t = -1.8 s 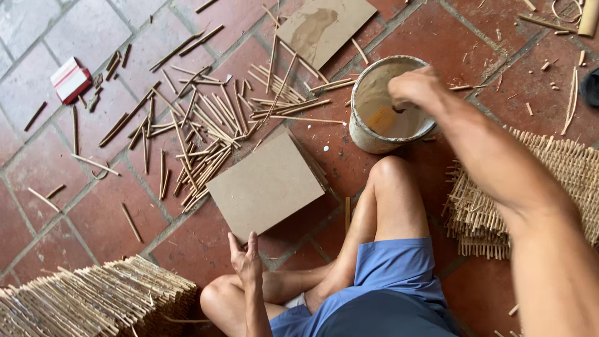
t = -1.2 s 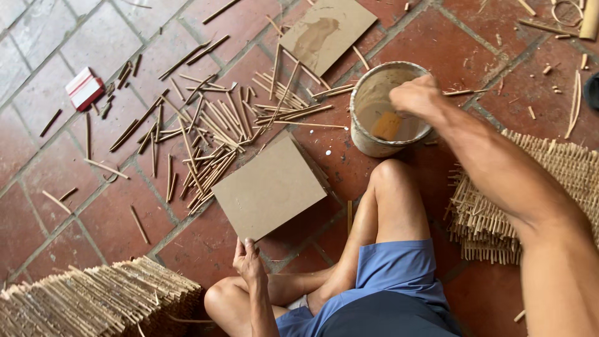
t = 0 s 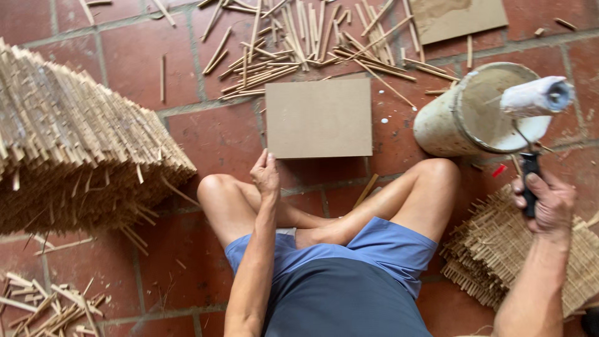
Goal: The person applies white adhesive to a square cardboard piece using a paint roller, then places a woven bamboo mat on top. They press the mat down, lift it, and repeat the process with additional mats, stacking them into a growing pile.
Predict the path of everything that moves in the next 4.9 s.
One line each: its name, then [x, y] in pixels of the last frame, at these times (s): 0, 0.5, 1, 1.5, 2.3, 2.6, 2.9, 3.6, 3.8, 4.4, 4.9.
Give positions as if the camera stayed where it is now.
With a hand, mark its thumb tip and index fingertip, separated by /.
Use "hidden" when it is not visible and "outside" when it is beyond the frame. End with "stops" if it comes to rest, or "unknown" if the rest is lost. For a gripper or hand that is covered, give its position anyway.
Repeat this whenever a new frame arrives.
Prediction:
paint roller with black handle: [532, 129] [419, 83] [378, 107] [375, 91] [377, 76] [295, 80] [382, 100] [388, 128] [356, 134] [378, 164] [370, 150]
left hand: [269, 153]/[265, 147] [274, 154]/[268, 148] [278, 155]/[274, 149] [279, 156]/[276, 149] [280, 157]/[276, 149] [281, 152]/[277, 145] [282, 153]/[279, 146] [260, 158]/[258, 147] [254, 157]/[257, 147] [252, 160]/[258, 152] [250, 164]/[257, 156]
right hand: [532, 174]/[523, 167] [448, 121]/[456, 106] [414, 112]/[408, 96] [407, 86]/[401, 77] [411, 77]/[407, 64] [331, 75]/[325, 66] [414, 101]/[408, 87] [422, 131]/[418, 117] [391, 141]/[388, 130] [392, 194]/[401, 172] [367, 182]/[376, 172]

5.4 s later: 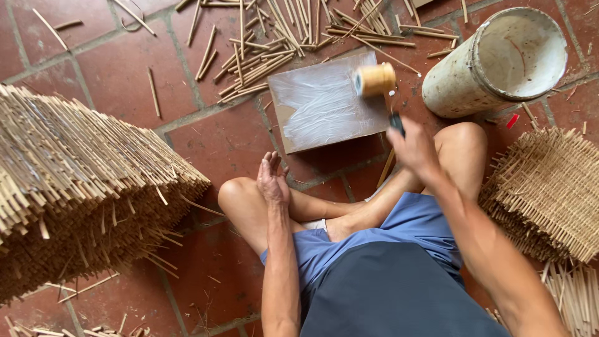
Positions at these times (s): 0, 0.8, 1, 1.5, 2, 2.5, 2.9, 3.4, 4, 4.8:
paint roller with black handle: [384, 95] [304, 144] [307, 144] [310, 146] [410, 100] [284, 101] [409, 53] [269, 73] [355, 74] [387, 104]
right hand: [388, 128]/[395, 130] [308, 176]/[314, 163] [309, 177]/[318, 166] [324, 174]/[328, 159] [443, 92]/[444, 87] [312, 98]/[320, 85] [431, 52]/[437, 28] [292, 70]/[290, 54] [376, 71]/[371, 54] [420, 100]/[418, 83]

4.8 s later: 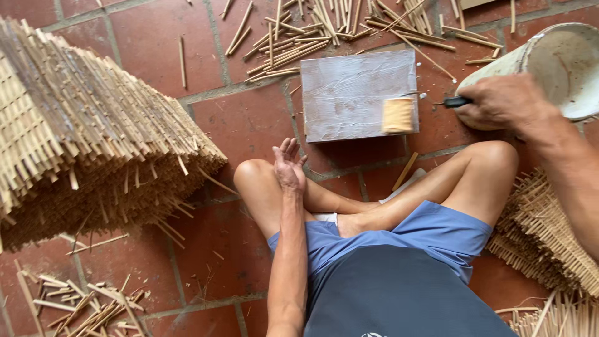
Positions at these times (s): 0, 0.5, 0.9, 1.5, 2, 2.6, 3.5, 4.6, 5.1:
paint roller with black handle: [419, 110] [406, 119] [572, 102] [557, 147] stops
woven bamboo mat: [563, 229] [563, 229] [563, 229] [563, 229] [558, 236] outside [368, 161] [332, 107] [336, 107]
left hand: [272, 146]/[287, 135] [268, 146]/[285, 134] [261, 151]/[281, 141] [255, 154]/[271, 149] [265, 157]/[275, 151] [312, 161]/[314, 151] [303, 180]/[303, 177] [290, 114]/[286, 106] [292, 118]/[287, 111]
right hand: [456, 110]/[456, 92] [438, 121]/[443, 113] [565, 160]/[588, 137] [596, 240]/[596, 238] outside outside [434, 178]/[432, 168] [393, 115]/[408, 102] [408, 109]/[402, 103]

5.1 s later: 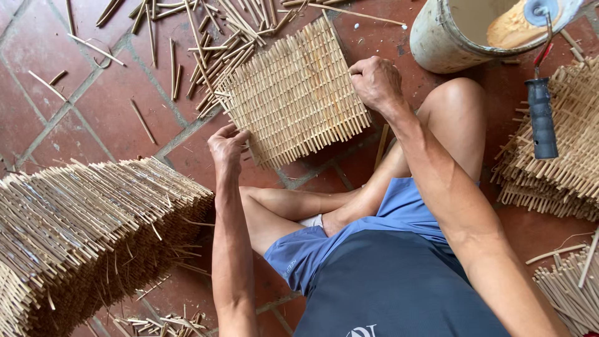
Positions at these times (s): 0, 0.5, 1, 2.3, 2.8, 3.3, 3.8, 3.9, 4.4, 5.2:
woven bamboo mat: [294, 94] [294, 93] [294, 123] [296, 133] [333, 122] [143, 138] outside outside outside [3, 211]
left hand: [247, 130]/[241, 124] [248, 132]/[242, 126] [249, 155]/[245, 150] [236, 191]/[229, 182] [249, 201]/[243, 190] [57, 288]/[49, 281] outside outside outside outside
right hand: [354, 74]/[347, 68] [349, 69]/[347, 71] [361, 116]/[363, 118] [383, 146]/[381, 134] [410, 126]/[410, 116] [217, 130]/[209, 108] outside outside outside [1, 199]/[17, 197]

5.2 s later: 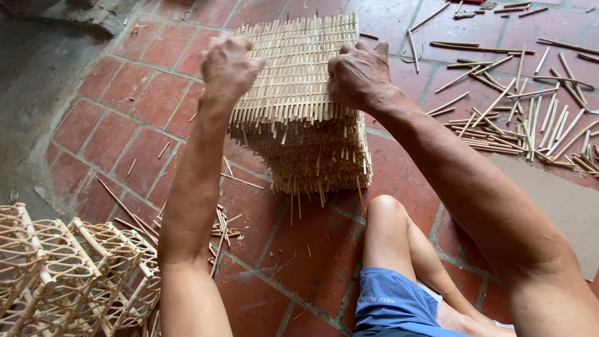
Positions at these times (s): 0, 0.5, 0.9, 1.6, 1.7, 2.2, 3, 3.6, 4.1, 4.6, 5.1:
paint roller with black handle: outside outside outside outside outside outside outside outside outside outside [575, 189]
woven bamboo mat: [290, 71] [315, 95] stops
brown cardboard sheet: [552, 206] [552, 206] [552, 206] [552, 206] [552, 206] [552, 206] [554, 236] [557, 230] stops
left hand: [264, 63]/[249, 49] [289, 85]/[280, 82] unknown
right hand: [343, 78]/[346, 86] [414, 157]/[418, 150] outside outside outside outside outside outside outside outside outside

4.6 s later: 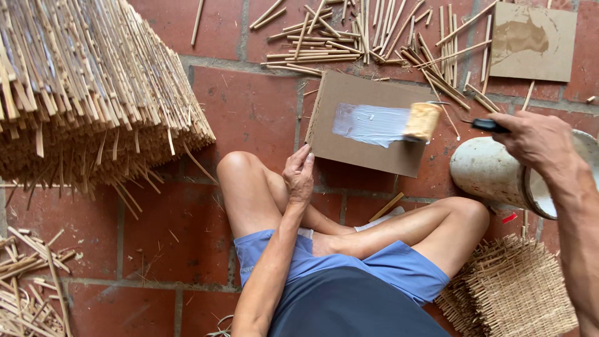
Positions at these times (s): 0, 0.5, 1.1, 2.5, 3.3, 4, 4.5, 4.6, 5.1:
paint roller with black handle: [444, 122] [378, 85] [346, 82] [341, 141] [437, 119] [337, 107] [330, 130] [331, 126] [417, 171]
left hand: [311, 156]/[307, 145] [308, 155]/[304, 145] [308, 155]/[305, 145] [289, 154]/[287, 141] [277, 153]/[282, 144] [269, 149]/[284, 140] [263, 149]/[280, 139] [261, 149]/[279, 139] [256, 149]/[276, 139]
right hand: [489, 131]/[479, 116] [429, 90]/[420, 81] [398, 88]/[388, 76] [389, 156]/[388, 147] [421, 154]/[425, 160] [335, 149]/[342, 139] [320, 174]/[329, 167] [324, 171]/[334, 162] [460, 185]/[451, 176]

